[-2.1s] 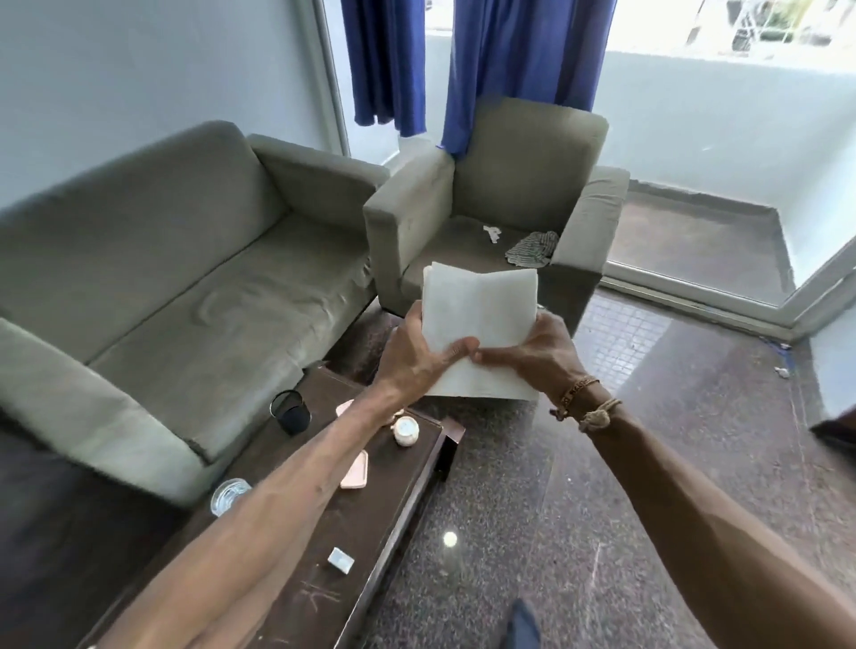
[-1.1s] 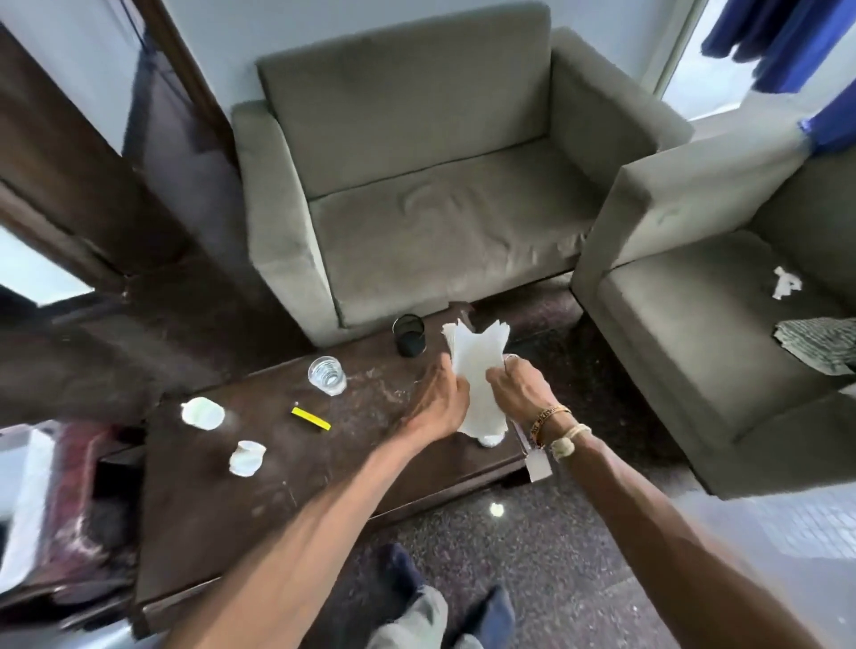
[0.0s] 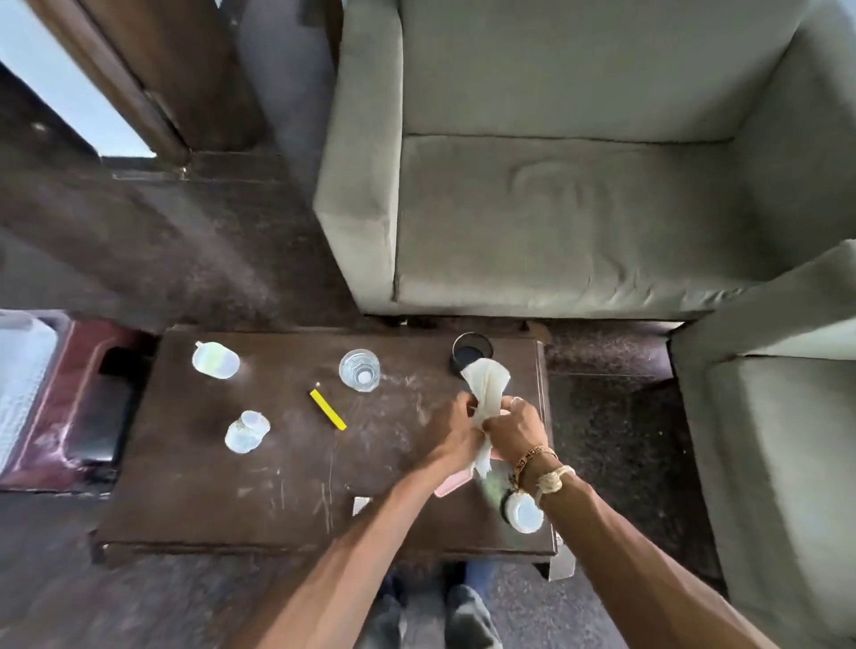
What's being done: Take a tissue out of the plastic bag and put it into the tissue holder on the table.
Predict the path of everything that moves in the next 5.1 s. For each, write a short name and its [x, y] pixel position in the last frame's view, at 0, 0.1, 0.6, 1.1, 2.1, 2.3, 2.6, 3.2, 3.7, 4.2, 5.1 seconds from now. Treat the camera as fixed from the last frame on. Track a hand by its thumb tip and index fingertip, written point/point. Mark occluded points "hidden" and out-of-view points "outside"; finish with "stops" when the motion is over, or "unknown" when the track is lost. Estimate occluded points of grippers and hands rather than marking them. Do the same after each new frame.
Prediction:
stack of white tissues: [486, 399] [486, 380] [488, 313] [478, 334] [476, 337] [475, 343] [477, 340] [476, 347] stops
left hand: [482, 426]/[480, 408] [482, 406]/[479, 383] [479, 340]/[476, 312] [471, 357]/[463, 333] [465, 343]/[459, 344] [464, 349]/[458, 349] [471, 334]/[462, 319] [467, 337]/[467, 330] [467, 352]/[467, 333] [455, 352]/[460, 339] [460, 357]/[466, 345]
right hand: [488, 427]/[478, 416] [492, 404]/[482, 398] [487, 335]/[495, 330] [477, 350]/[483, 349] [485, 343]/[487, 355] [484, 349]/[486, 360] [482, 331]/[489, 330] [486, 338]/[484, 342] [483, 354]/[485, 355] [486, 351]/[483, 350] [485, 354]/[478, 345]

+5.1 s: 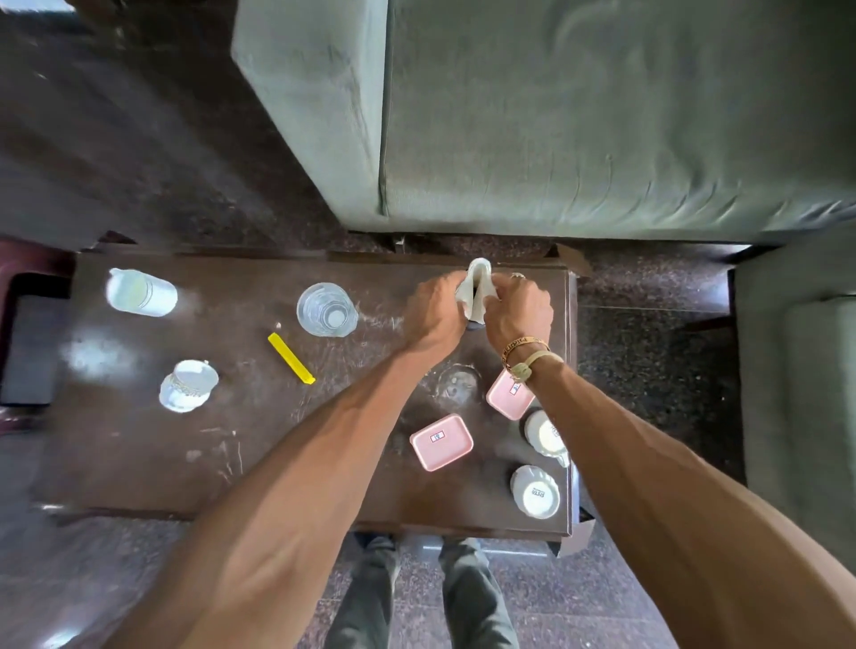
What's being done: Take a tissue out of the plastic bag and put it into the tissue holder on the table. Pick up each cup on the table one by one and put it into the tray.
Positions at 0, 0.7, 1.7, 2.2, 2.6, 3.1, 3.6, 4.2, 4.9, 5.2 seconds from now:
left hand: [460, 300]/[470, 281] [431, 323]/[431, 292] outside unknown
right hand: [496, 296]/[488, 281] [503, 300]/[517, 305] unknown

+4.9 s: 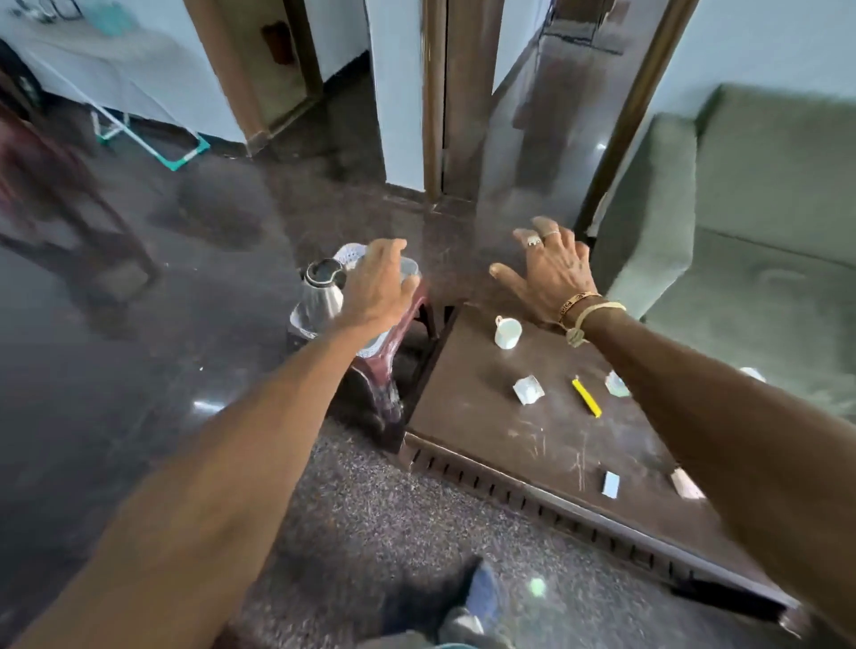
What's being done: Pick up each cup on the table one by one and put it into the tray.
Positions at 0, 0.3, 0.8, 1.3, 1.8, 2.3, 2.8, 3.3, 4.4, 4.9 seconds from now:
white patterned cup: [528, 389] [528, 389] [528, 389] [528, 389] [528, 389] [530, 392] [526, 384] [493, 298] [382, 239] [366, 235]
left hand: [409, 276]/[400, 243] [465, 245]/[454, 213] [490, 245]/[487, 217] [533, 277]/[535, 256] [525, 369]/[523, 355] [533, 374]/[522, 378] [531, 374]/[518, 371] [494, 286]/[483, 287] [367, 232]/[366, 238] [345, 234]/[347, 226]
right hand: [494, 266]/[519, 235] [558, 228]/[584, 204] [552, 255]/[578, 243] [581, 291]/[607, 292] [560, 376]/[576, 386] [548, 385]/[543, 397] [535, 379]/[535, 381] [503, 290]/[504, 290] [388, 224]/[387, 224] [370, 221]/[367, 222]

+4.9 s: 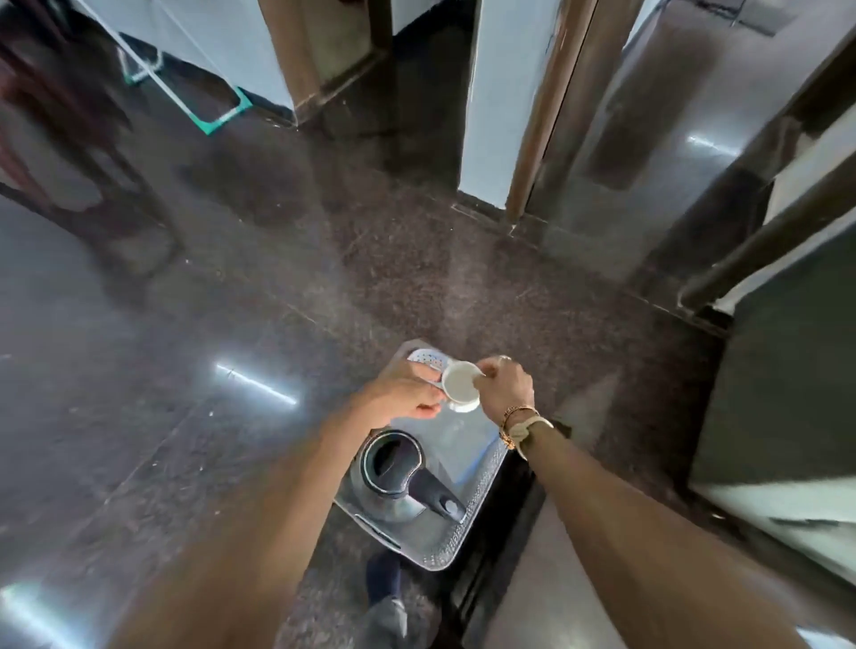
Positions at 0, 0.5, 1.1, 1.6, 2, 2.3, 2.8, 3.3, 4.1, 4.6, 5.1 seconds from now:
white patterned cup: [463, 385] [436, 376] [429, 381] stops
white cup with handle: [637, 526] [637, 526] [637, 526] [637, 526] [637, 526] [637, 526] [637, 526] [638, 525] [616, 457] [505, 410] [419, 396]
left hand: [435, 404]/[437, 377] [412, 386]/[420, 379] [408, 389]/[412, 387] [504, 384]/[491, 391] [644, 542]/[638, 548] [667, 589]/[666, 593] [634, 540]/[615, 525] [628, 541]/[623, 516] [623, 474]/[601, 464] [486, 413]/[478, 417] [393, 404]/[393, 405]
right hand: [477, 380]/[470, 373] [451, 368]/[445, 361] [437, 379]/[446, 371] [550, 383]/[545, 391] [685, 537]/[675, 548] [730, 579]/[716, 580] [670, 549]/[675, 554] [651, 538]/[652, 528] [644, 472]/[628, 460] [523, 419]/[518, 405] [432, 395]/[432, 382]

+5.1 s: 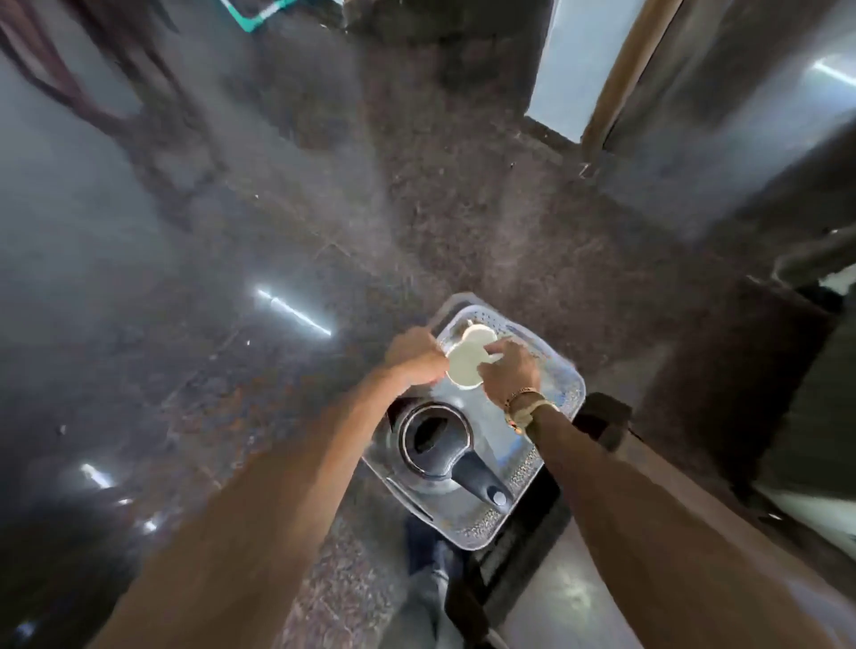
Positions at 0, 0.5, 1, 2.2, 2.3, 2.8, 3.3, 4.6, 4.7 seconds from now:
left hand: [437, 372]/[437, 373] [430, 374]/[429, 376] [435, 376]/[432, 376] outside outside outside outside outside outside
right hand: [484, 367]/[485, 350] [473, 372]/[473, 359] [469, 376]/[475, 368] outside outside outside unknown

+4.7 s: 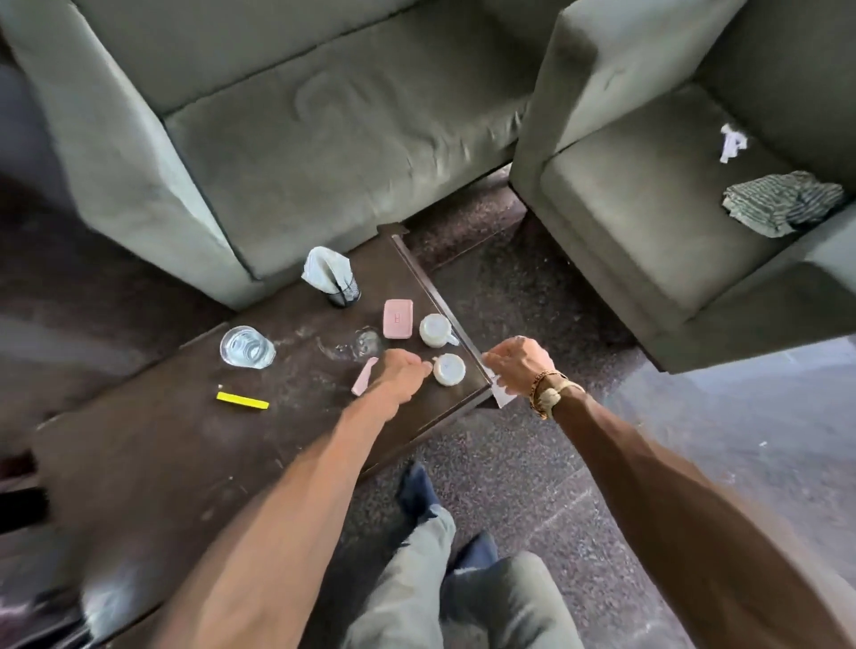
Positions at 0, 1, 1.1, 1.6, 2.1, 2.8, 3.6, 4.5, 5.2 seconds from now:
white patterned cup: [449, 369] [450, 371] [450, 372] [429, 332] [254, 337] outside outside outside outside
left hand: [429, 362]/[420, 368] [439, 354]/[438, 363] [441, 355]/[438, 363] [420, 329]/[414, 326] [263, 353]/[232, 330] outside outside outside outside
right hand: [487, 358]/[491, 369] [450, 377]/[461, 363] [448, 373]/[460, 355] [427, 325]/[431, 322] [246, 350]/[246, 313] outside outside outside outside

